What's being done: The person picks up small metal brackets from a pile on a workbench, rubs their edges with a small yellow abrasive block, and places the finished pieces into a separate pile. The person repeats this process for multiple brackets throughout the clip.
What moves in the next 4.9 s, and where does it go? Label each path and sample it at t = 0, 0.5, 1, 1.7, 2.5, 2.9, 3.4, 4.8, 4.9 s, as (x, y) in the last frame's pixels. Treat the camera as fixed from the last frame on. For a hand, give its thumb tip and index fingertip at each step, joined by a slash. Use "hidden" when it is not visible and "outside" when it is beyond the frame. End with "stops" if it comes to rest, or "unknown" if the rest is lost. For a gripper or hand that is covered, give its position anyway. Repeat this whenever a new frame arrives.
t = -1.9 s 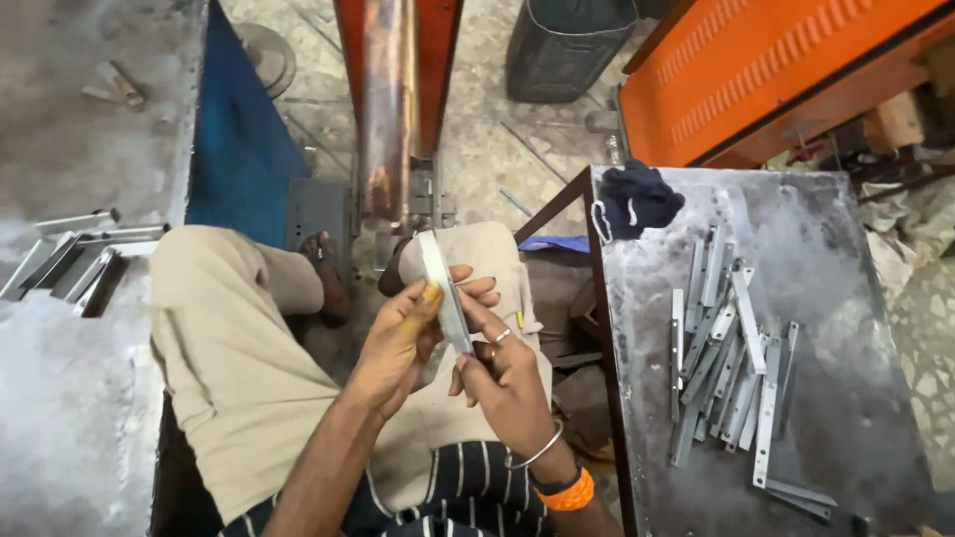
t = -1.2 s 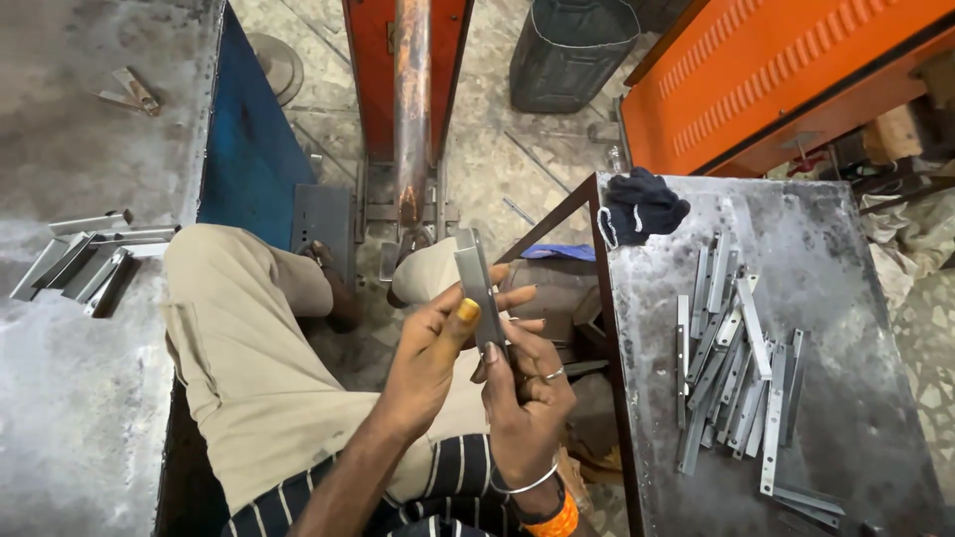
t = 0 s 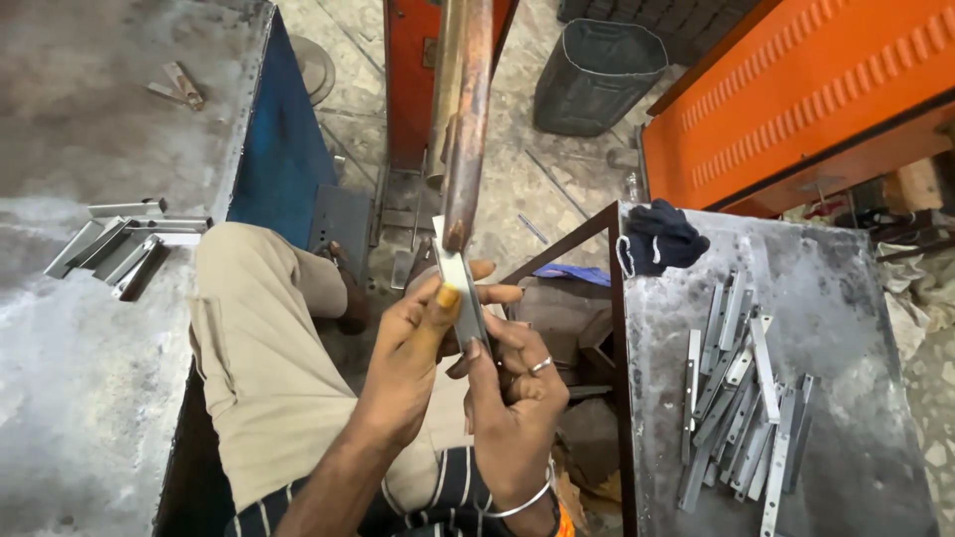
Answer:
long grey metal bracket: (461, 286) (461, 265) (464, 202) (430, 243) (8, 506) stops
short metal channel piece: hidden hidden hidden hidden (133, 274) (150, 262) (264, 246) (525, 343) (524, 342)
left hand: (444, 285)/(487, 270) (436, 278)/(429, 259) (454, 293)/(427, 226) (345, 271)/(377, 249) (139, 306)/(115, 294) (153, 281)/(144, 289) (273, 272)/(249, 271) (525, 342)/(525, 324) (524, 342)/(524, 324)
right hand: (472, 349)/(478, 318) (459, 347)/(475, 285) (452, 295)/(465, 220) (407, 336)/(422, 278) (330, 389)/(330, 357) (359, 374)/(360, 347) (387, 336)/(386, 317) (709, 340)/(710, 351) (706, 334)/(706, 343)

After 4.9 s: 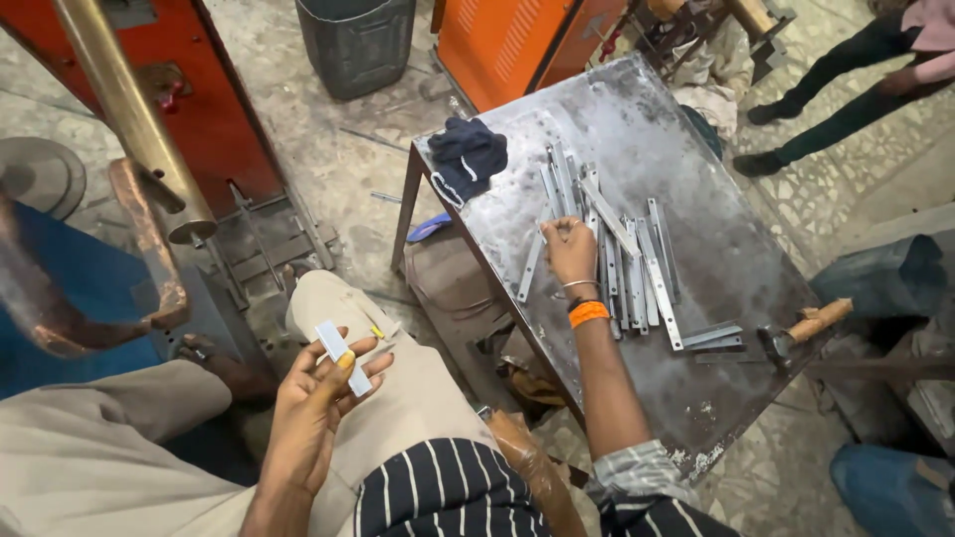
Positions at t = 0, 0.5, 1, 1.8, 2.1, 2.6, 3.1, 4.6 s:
long grey metal bracket: hidden (524, 259) (460, 251) (216, 395) (197, 425) (199, 426) (202, 425) (186, 374)
long grey metal bracket: (530, 265) (554, 266) stops
short metal channel piece: (343, 358) (343, 359) (324, 356) (182, 395) hidden hidden hidden hidden
left hand: (342, 358)/(345, 334) (341, 358)/(341, 334) (312, 358)/(325, 332) (197, 412)/(233, 360) (174, 458)/(207, 389) (175, 469)/(203, 391) (177, 474)/(210, 394) (137, 412)/(79, 364)
right hand: (543, 227)/(548, 234) (527, 247)/(532, 251) (459, 267)/(483, 245) (269, 439)/(250, 401) (266, 448)/(251, 425) (262, 457)/(250, 433) (268, 457)/(257, 432) (237, 411)/(230, 384)

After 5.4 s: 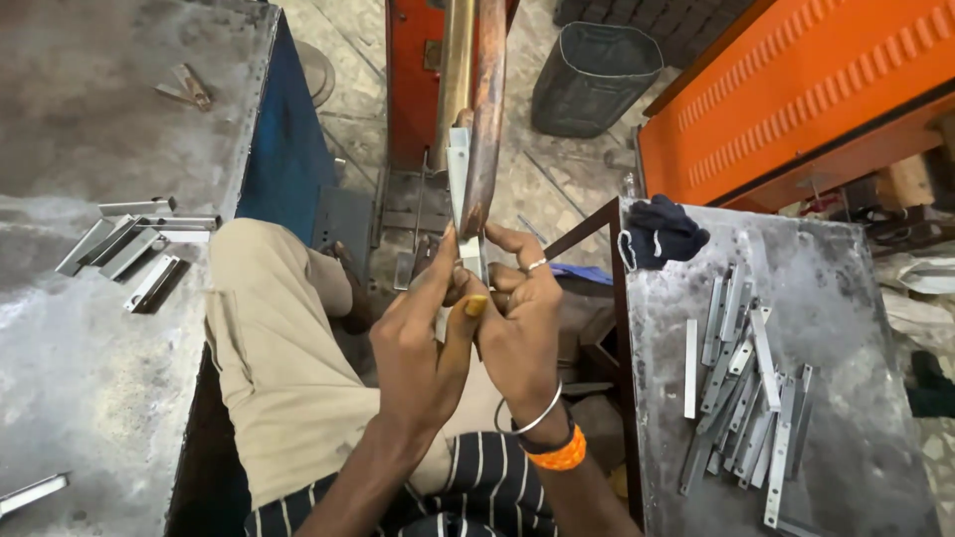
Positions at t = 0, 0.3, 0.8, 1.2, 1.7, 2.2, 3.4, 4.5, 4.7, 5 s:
long grey metal bracket: (464, 209) (459, 209) (473, 234) (474, 239) (480, 210) (452, 227) (41, 441) stops
long grey metal bracket: (691, 367) (691, 367) (691, 367) (691, 367) (691, 367) (691, 367) (691, 367) (691, 367) (691, 367) (706, 338)
short metal channel piece: (149, 283) (149, 283) (149, 283) (149, 283) (149, 283) (149, 283) (166, 277) (472, 298) (480, 311) (506, 312)
left hand: (473, 292)/(447, 234) (468, 285)/(442, 225) (458, 321)/(440, 263) (437, 317)/(424, 261) (469, 301)/(447, 233) (409, 303)/(402, 253) (174, 287)/(159, 279) (482, 298)/(471, 284) (492, 307)/(486, 295) (503, 298)/(505, 290)
right hand: (462, 278)/(478, 232) (457, 273)/(475, 233) (461, 313)/(475, 278) (461, 318)/(475, 296) (465, 286)/(486, 266) (424, 310)/(431, 290) (337, 380)/(340, 360) (490, 311)/(493, 314) (586, 311)/(586, 320) (681, 340)/(715, 340)

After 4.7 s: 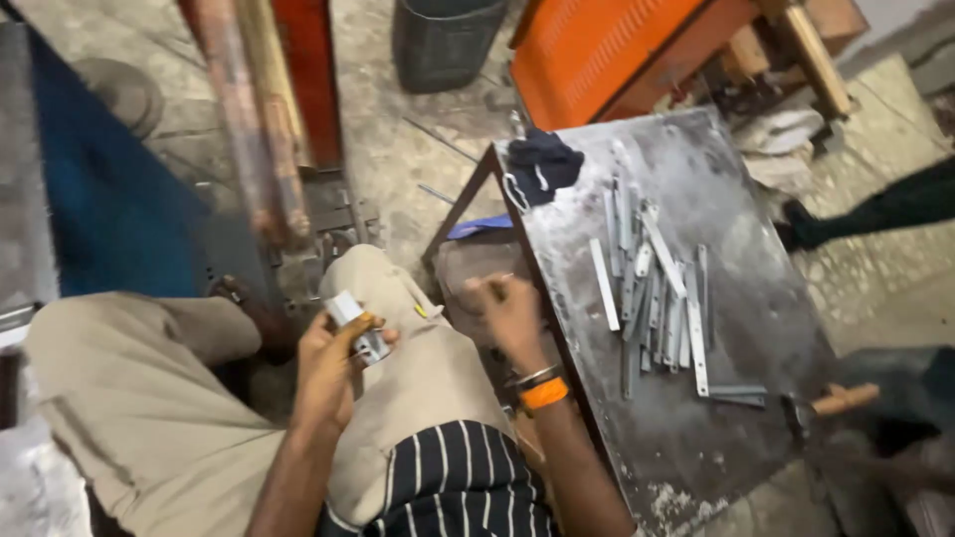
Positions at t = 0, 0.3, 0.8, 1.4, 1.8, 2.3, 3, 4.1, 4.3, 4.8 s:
long grey metal bracket: (604, 283) (604, 267) (561, 304) (578, 264) (535, 264) (436, 292) (349, 292) (377, 293) stops
short metal channel piece: (357, 327) (392, 315) (423, 328) (424, 333) (421, 330) (403, 299) (333, 294) hidden hidden hidden
left hand: (368, 318)/(362, 305) (373, 306)/(379, 294) (400, 318)/(409, 307) (399, 320)/(410, 310) (398, 321)/(409, 310) (380, 291)/(391, 274) (338, 293)/(360, 272) (362, 301)/(389, 273) stops
right hand: (473, 286)/(477, 294) (581, 277)/(611, 268) (561, 318)/(579, 300) (594, 269)/(566, 274) (532, 274)/(544, 246) (445, 298)/(432, 280) (381, 332)/(375, 298) (402, 341)/(405, 317) stops

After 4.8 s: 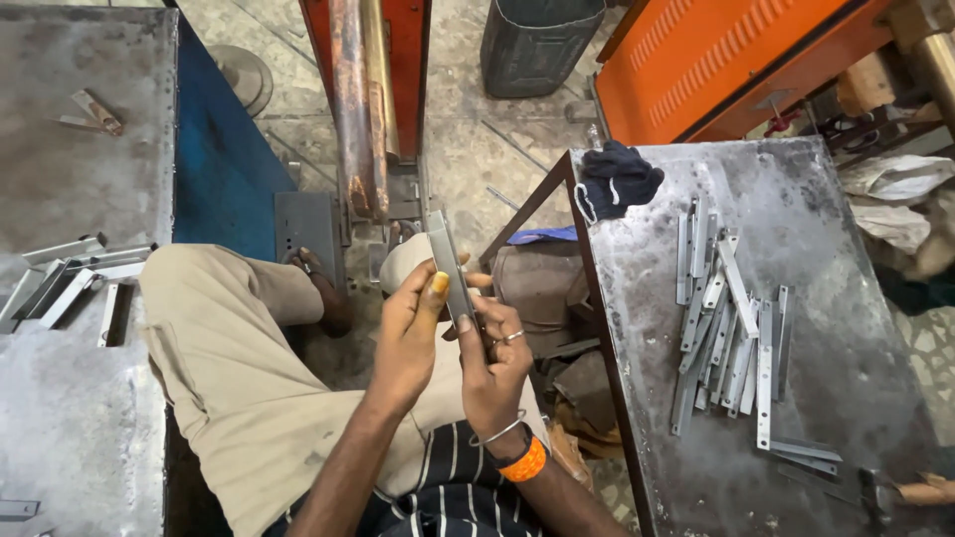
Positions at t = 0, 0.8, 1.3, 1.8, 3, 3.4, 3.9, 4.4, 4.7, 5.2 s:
long grey metal bracket: (451, 272) (397, 254) (380, 228) (353, 166) (177, 309) outside outside hidden hidden hidden
short metal channel piece: (115, 315) (115, 315) (115, 315) (115, 315) (115, 315) (115, 315) (108, 297) (94, 254) (349, 263) (437, 291)
left hand: (440, 274)/(467, 256) (378, 252)/(415, 231) (353, 242)/(365, 226) (374, 266)/(346, 209) (191, 298)/(204, 292) outside (122, 317)/(95, 311) (129, 286)/(105, 280) (364, 292)/(354, 267) (448, 314)/(443, 291)
right hand: (465, 322)/(471, 301) (421, 303)/(424, 279) (400, 311)/(406, 234) (381, 258)/(390, 191) (285, 357)/(288, 324) (302, 373)/(301, 342) (274, 390)/(268, 363) (503, 252)/(513, 237) (671, 276)/(716, 264) (693, 305)/(749, 307)

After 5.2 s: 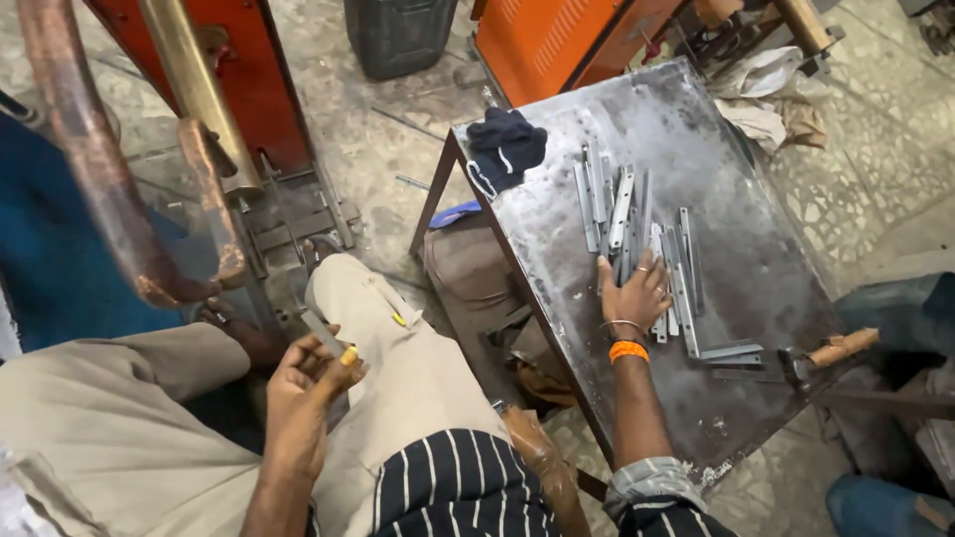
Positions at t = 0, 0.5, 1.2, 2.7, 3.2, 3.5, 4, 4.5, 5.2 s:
long grey metal bracket: hidden hidden (589, 272) (311, 341) (271, 359) (225, 370) stops
short metal channel piece: (327, 337) (331, 337) (321, 352) (266, 361) (247, 371) (210, 385) (193, 382) hidden hidden
left hand: (346, 359)/(336, 333) (350, 360)/(339, 333) (342, 358)/(332, 351) (277, 371)/(270, 351) (254, 385)/(256, 352) (209, 390)/(243, 346) (198, 399)/(241, 346) (201, 405)/(237, 346) (209, 406)/(249, 351)
right hand: (605, 262)/(655, 250) (590, 253)/(624, 216) (554, 229)/(564, 230) (339, 369)/(334, 337) (297, 388)/(284, 358) (286, 420)/(261, 370) (277, 408)/(266, 381) (283, 410)/(276, 389) (293, 407)/(290, 391)

